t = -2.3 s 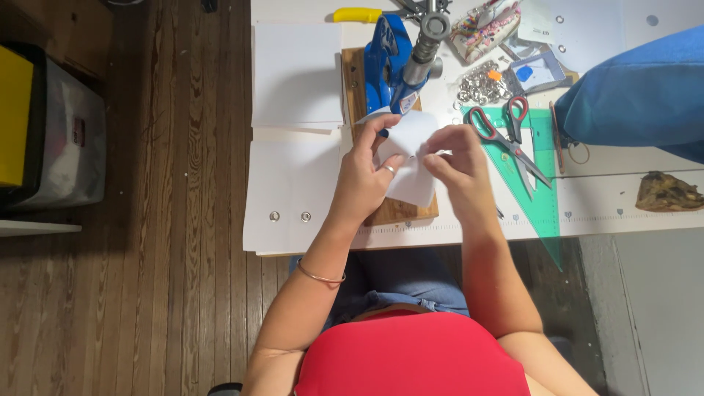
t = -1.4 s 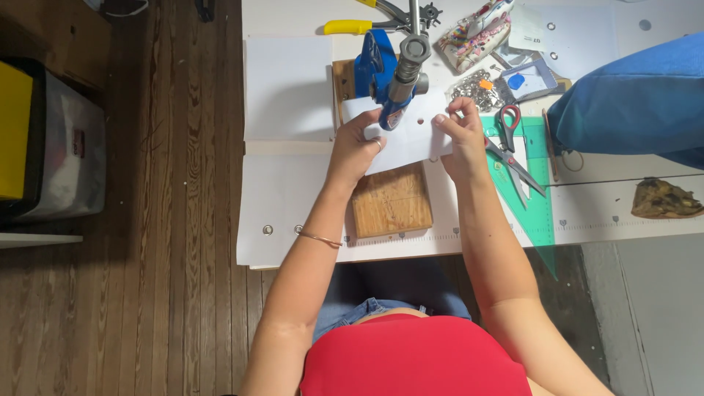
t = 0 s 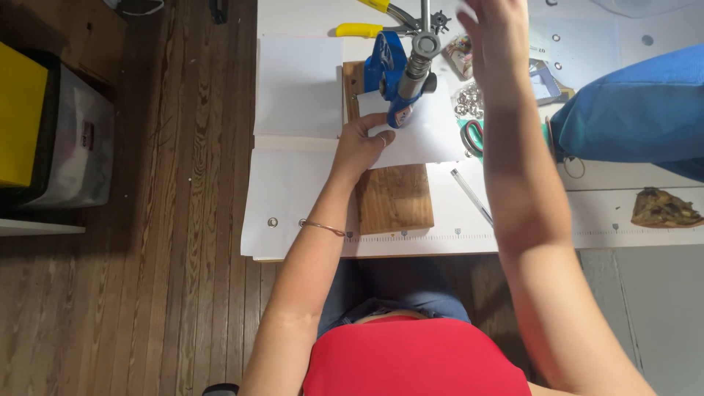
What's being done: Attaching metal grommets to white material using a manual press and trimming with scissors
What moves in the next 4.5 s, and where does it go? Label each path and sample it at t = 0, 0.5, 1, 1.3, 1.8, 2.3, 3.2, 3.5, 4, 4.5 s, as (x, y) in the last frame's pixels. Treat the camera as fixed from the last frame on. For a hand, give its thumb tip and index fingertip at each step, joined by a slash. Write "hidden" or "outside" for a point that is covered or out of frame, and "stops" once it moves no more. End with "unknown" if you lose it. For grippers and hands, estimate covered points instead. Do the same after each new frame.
metal lever of the blue press: (426, 14) (437, 33) (454, 62) (470, 89) (465, 89) (470, 113) outside (427, 9) stops
left hand: (391, 133)/(395, 118) (392, 133)/(391, 117) (392, 137)/(395, 118) (393, 135)/(400, 118) (397, 135)/(401, 119) (395, 134)/(400, 121) (395, 135)/(400, 120) (395, 138)/(398, 118) (395, 134)/(384, 97) (397, 150)/(383, 109)

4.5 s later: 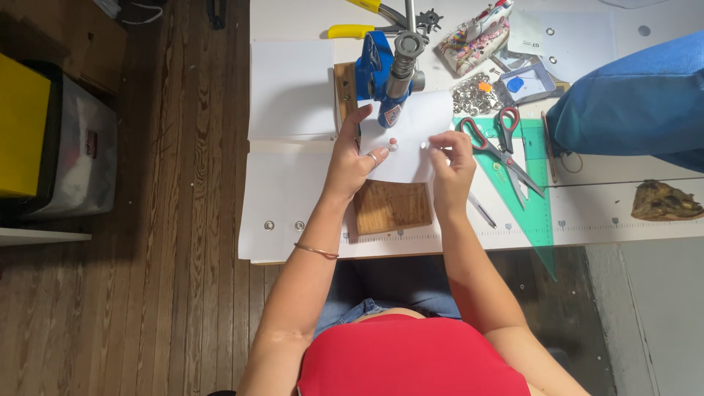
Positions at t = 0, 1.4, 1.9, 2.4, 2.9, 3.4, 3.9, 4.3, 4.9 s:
white sheet with two punched holes: (407, 136) (335, 171) (332, 176) (332, 175) (332, 175) (328, 180) stops
silver metal grommet: hidden hidden (449, 153) (447, 150) (449, 155) (453, 165) (408, 168) (405, 168) (397, 168)
thin silver washer ring: hidden hidden hidden hidden hidden (454, 164) (408, 169) (404, 168) (389, 195)
thin silver washer ring: hidden hidden hidden hidden hidden (454, 163) (408, 168) (404, 168) (392, 188)
thin silver washer ring: hidden hidden hidden hidden hidden (454, 165) (408, 170) (405, 169) (398, 170)
left hand: (387, 150)/(372, 109) (306, 196)/(304, 169) (300, 203)/(299, 183) (300, 203)/(299, 183) (296, 202)/(294, 182) (377, 188)/(380, 176) (402, 171)/(407, 162) (395, 175)/(403, 162) (404, 173)/(404, 155)
right hand: (430, 152)/(431, 137) (443, 190)/(434, 186) (452, 163)/(452, 146) (446, 158)/(452, 144) (446, 160)/(453, 152) (443, 166)/(457, 168) (402, 178)/(410, 167) (405, 171)/(409, 168) (400, 171)/(410, 162)

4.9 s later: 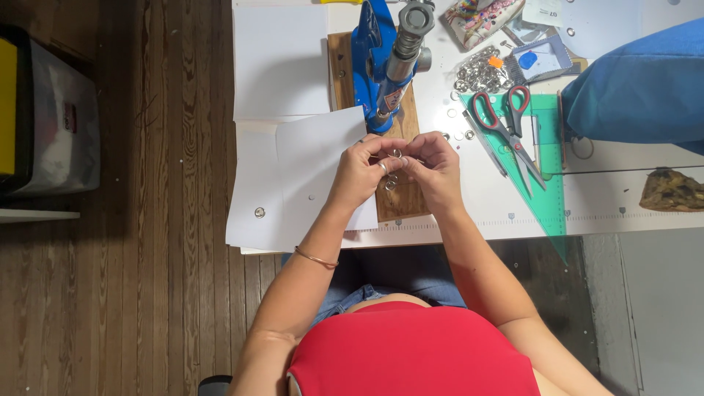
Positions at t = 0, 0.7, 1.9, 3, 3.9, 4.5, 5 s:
silver metal grommet: (396, 155) (375, 136) (370, 116) hidden hidden hidden hidden
thin silver washer ring: (389, 186) (389, 186) (389, 186) (404, 187) (425, 179) (427, 175) (428, 172)
thin silver washer ring: (393, 179) (393, 179) (393, 179) (405, 184) hidden hidden (439, 171)
thin silver washer ring: (397, 157) (389, 171) (389, 171) (405, 179) (420, 168) (430, 161) (430, 161)
left hand: (404, 160)/(405, 141) (384, 140)/(381, 123) (390, 116)/(378, 111) (405, 178)/(409, 174) (431, 170)/(434, 159) (334, 182)/(343, 174) (299, 217)/(299, 199)
right hand: (400, 158)/(411, 148) (399, 156)/(414, 137) (428, 176)/(427, 152) (467, 184)/(463, 169) (472, 167)/(466, 155) (406, 221)/(426, 178) (366, 229)/(351, 202)

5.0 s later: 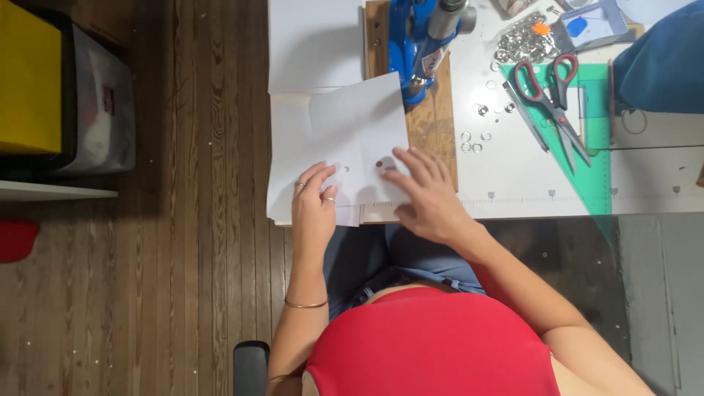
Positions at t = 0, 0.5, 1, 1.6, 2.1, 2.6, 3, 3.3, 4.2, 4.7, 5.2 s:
white sheet with two punched holes: (357, 141) (359, 159) (367, 151) (358, 140) (367, 121) (379, 142) (366, 117) (365, 80) (390, 66) stops
left hand: (334, 190)/(333, 172) (344, 190)/(333, 166) (348, 180)/(344, 150) (346, 159)/(340, 125) (371, 157)/(333, 101) (312, 159)/(308, 146) (359, 148)/(334, 112) (363, 110)/(348, 60) (372, 90)/(378, 38) stops
right hand: (399, 204)/(386, 175) (417, 196)/(404, 189) (443, 154)/(439, 136) (425, 166)/(410, 153) (399, 157)/(391, 121) (411, 145)/(404, 119) (406, 128)/(406, 98) (423, 99)/(425, 83) (435, 87)/(436, 79) (449, 113)/(449, 102) (497, 123)/(498, 105)

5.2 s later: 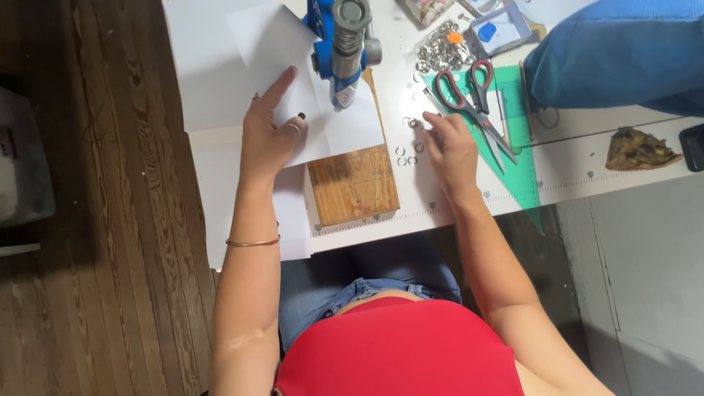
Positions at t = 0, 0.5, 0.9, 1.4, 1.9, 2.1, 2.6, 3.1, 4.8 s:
white sheet with two punched holes: (308, 97) (305, 95) (308, 95) (308, 93) (313, 91) (312, 92) (299, 93) (299, 95) (322, 90)
thin silver washer ring: (401, 162) (401, 162) (401, 162) (396, 160) (411, 234) (413, 195) (348, 105) (345, 108) hidden
left hand: (292, 120)/(293, 69) (289, 118)/(290, 66) (288, 118)/(290, 66) (289, 117)/(290, 65) (290, 115)/(291, 63) (288, 117)/(291, 63) (287, 120)/(288, 64) (286, 119)/(286, 70) (336, 109)/(329, 97)
right hand: (427, 132)/(425, 116) (416, 126)/(422, 125) (429, 131)/(421, 125) (408, 166)/(393, 156) (414, 228)/(413, 229) (412, 195)/(414, 197) (346, 105)/(347, 96) (337, 103)/(347, 104) unknown

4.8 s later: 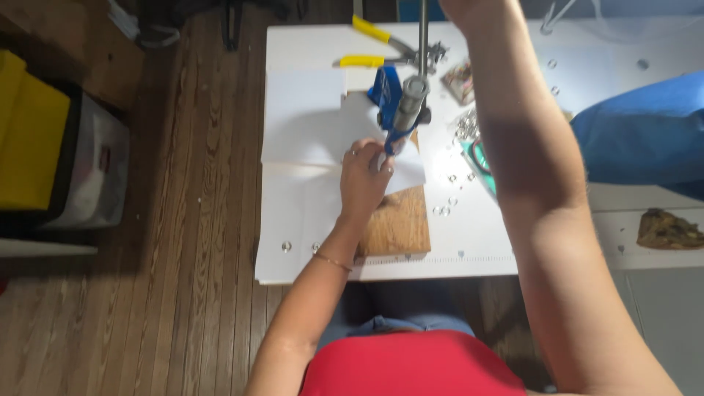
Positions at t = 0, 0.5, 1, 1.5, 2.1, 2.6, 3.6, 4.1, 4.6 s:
white sheet with two punched holes: (380, 143) (379, 137) (373, 140) (372, 142) (374, 134) (374, 146) (372, 156) (408, 147) (408, 135)
metal lever of the blue press: hidden hidden hidden (446, 127) (445, 141) (430, 59) (420, 66) (420, 66) hidden
left hand: (388, 159)/(385, 149) (388, 158)/(384, 149) (383, 163)/(385, 147) (381, 164)/(388, 149) (383, 162)/(389, 156) (378, 163)/(383, 163) (363, 180)/(344, 152) (382, 157)/(383, 135) (368, 135)/(350, 111)

